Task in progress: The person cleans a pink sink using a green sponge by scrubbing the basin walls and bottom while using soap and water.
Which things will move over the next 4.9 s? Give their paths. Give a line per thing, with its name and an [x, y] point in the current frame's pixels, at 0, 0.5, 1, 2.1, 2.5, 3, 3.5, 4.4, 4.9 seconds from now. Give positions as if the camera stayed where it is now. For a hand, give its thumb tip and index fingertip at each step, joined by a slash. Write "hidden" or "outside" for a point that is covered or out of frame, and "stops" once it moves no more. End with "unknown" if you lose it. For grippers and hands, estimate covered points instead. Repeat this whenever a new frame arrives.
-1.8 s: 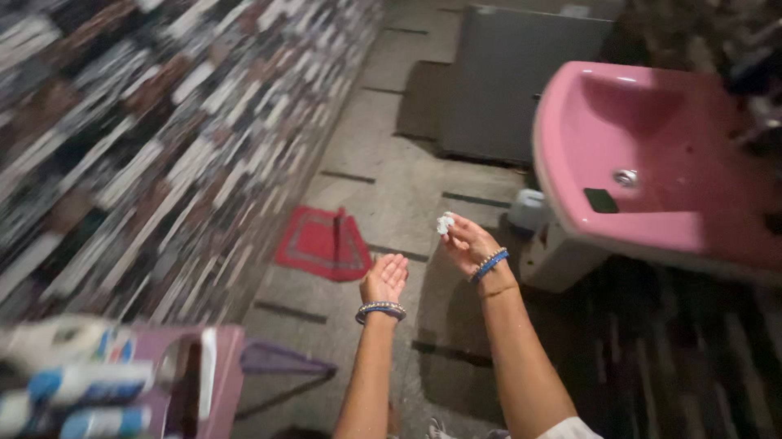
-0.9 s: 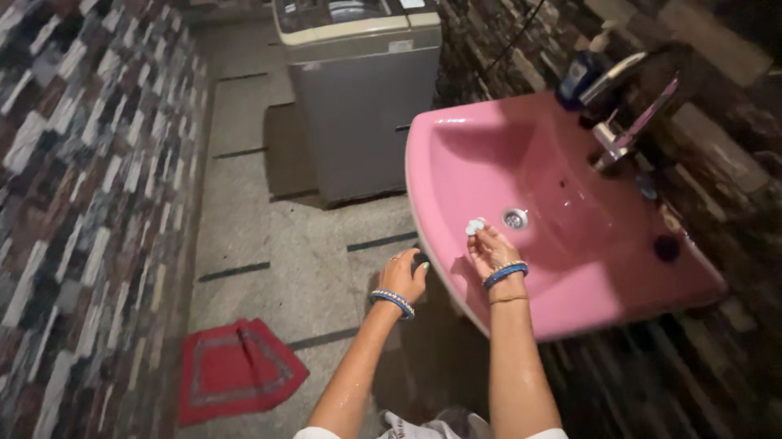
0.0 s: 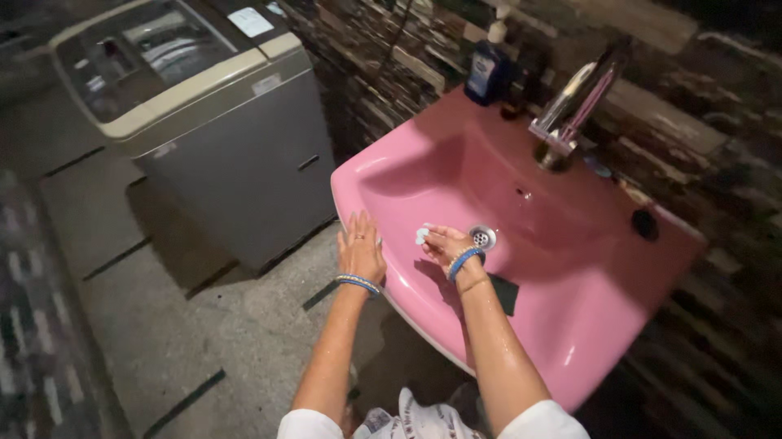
small white soap piece: [423, 235] [421, 232] [383, 217] hidden hidden hidden hidden hidden hidden
left hand: [380, 242]/[372, 217] [376, 211]/[368, 178] [377, 176]/[373, 141] [349, 147]/[339, 110] [352, 149]/[343, 112] [349, 144]/[342, 112] [348, 144]/[342, 114] stops
right hand: [428, 234]/[424, 227] [426, 229]/[427, 224] [383, 218]/[387, 214] [399, 235]/[401, 235] [398, 268]/[404, 244] [470, 320]/[479, 314] [456, 303]/[451, 288] [510, 300]/[522, 278] [531, 236]/[545, 224]

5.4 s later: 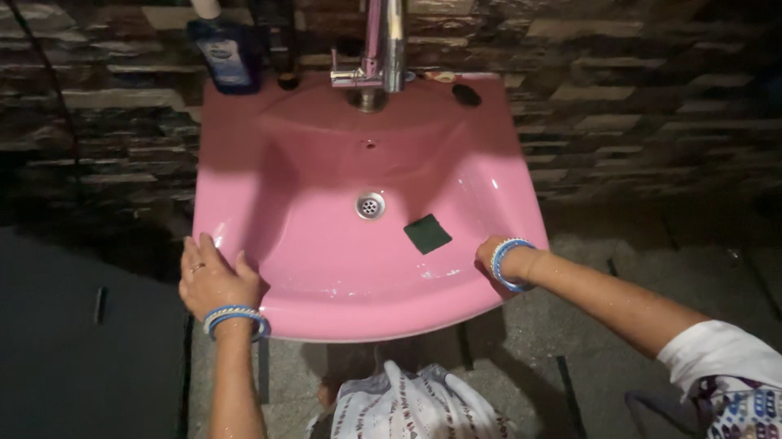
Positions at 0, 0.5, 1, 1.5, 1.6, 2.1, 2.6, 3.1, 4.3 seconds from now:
left hand: [242, 257]/[203, 236] [233, 250]/[212, 227] [219, 254]/[205, 231] [220, 258]/[210, 235] [214, 260]/[210, 235] [207, 263]/[195, 237] [206, 263]/[200, 238] [206, 261]/[204, 239] [200, 262]/[197, 242]
right hand: [499, 279]/[491, 276] [378, 296]/[381, 297] [269, 262]/[269, 261] [273, 175]/[279, 163] [255, 184]/[284, 172] [242, 213]/[271, 217] [301, 210]/[307, 202] [283, 184]/[299, 179] [336, 299]/[311, 286]

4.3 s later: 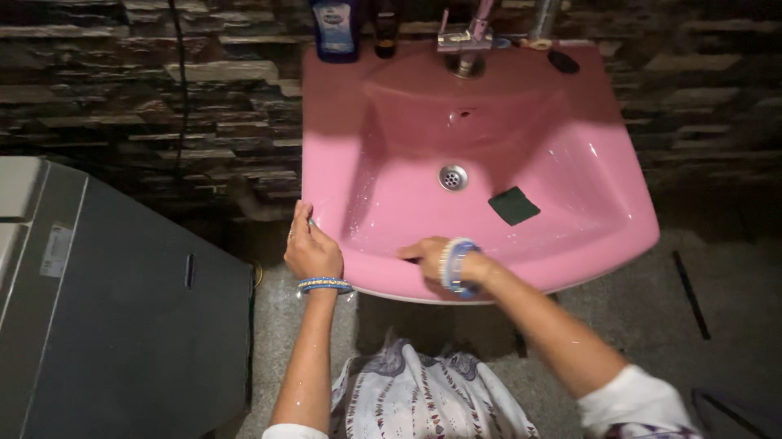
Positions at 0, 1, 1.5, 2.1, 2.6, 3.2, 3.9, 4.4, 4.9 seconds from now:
right hand: [429, 265]/[401, 253] [519, 267]/[490, 248] [412, 250]/[409, 247] [450, 240]/[452, 219] [383, 252]/[369, 239] [385, 253]/[378, 237] [391, 252]/[374, 242] [462, 254]/[465, 250] [468, 262]/[461, 250]

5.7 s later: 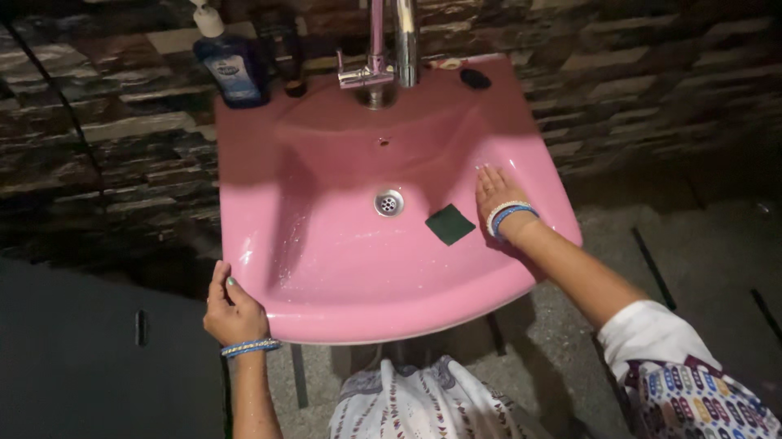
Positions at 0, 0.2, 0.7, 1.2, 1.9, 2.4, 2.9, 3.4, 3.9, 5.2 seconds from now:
green scouring sponge: [450, 224] [450, 224] [450, 224] [450, 224] [450, 224] [450, 224] [438, 215] [417, 238] [375, 246] [298, 257]
right hand: [479, 210]/[486, 184] [473, 205]/[471, 172] [461, 195]/[447, 168] [471, 212]/[449, 160] [485, 203]/[478, 191] [490, 209]/[486, 194] [448, 244]/[438, 219] [429, 258]/[428, 249] [378, 252]/[384, 248] [310, 270]/[312, 262]

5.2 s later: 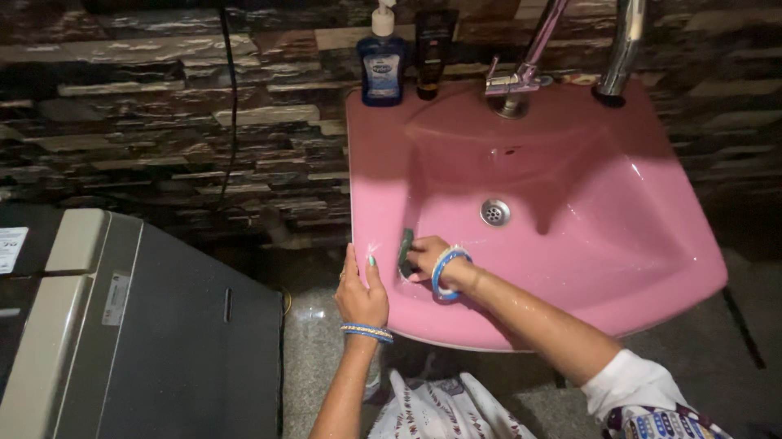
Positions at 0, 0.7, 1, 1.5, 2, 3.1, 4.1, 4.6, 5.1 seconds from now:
green scouring sponge: [407, 252] [414, 160] [400, 245] [411, 160] [401, 245] [423, 206] [431, 277] [485, 287] [447, 285]
left hand: [370, 261]/[349, 243] [365, 262]/[347, 243] [364, 264]/[348, 244] [366, 261]/[350, 242] [365, 261]/[349, 243] [369, 260]/[351, 242] [364, 257]/[347, 241] [365, 257]/[348, 240] [353, 256]/[336, 246]
right hand: [412, 267]/[411, 260] [416, 160]/[416, 173] [402, 249]/[405, 232] [409, 158]/[415, 167] [404, 245]/[406, 250] [426, 218]/[428, 212] [434, 287]/[424, 268] [499, 294]/[484, 283] [450, 292]/[439, 285]

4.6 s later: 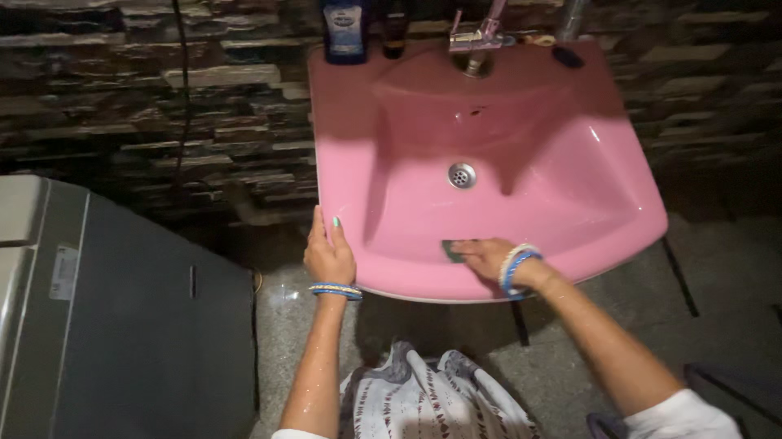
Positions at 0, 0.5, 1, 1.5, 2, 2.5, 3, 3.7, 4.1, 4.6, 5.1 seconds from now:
green scouring sponge: [455, 250] [417, 249] [535, 227] [461, 232] [488, 241] [449, 254] [420, 233] [405, 233] [419, 168] [398, 237] [403, 168]
left hand: [335, 222]/[317, 205] [323, 222]/[305, 213] [328, 220]/[310, 211] [326, 213]/[321, 213] [330, 211]/[308, 208] [357, 211]/[331, 188] [345, 215]/[331, 194] [350, 217]/[328, 197] [353, 217]/[328, 194] [354, 216]/[330, 197] [347, 216]/[330, 199]
right hand: [468, 256]/[454, 246] [421, 256]/[411, 250] [550, 246]/[530, 234] [455, 248]/[446, 233] [507, 253]/[476, 242] [468, 259]/[446, 247] [435, 255]/[405, 236] [428, 249]/[395, 239] [425, 203]/[401, 174] [421, 252]/[391, 244] [414, 214]/[387, 177]

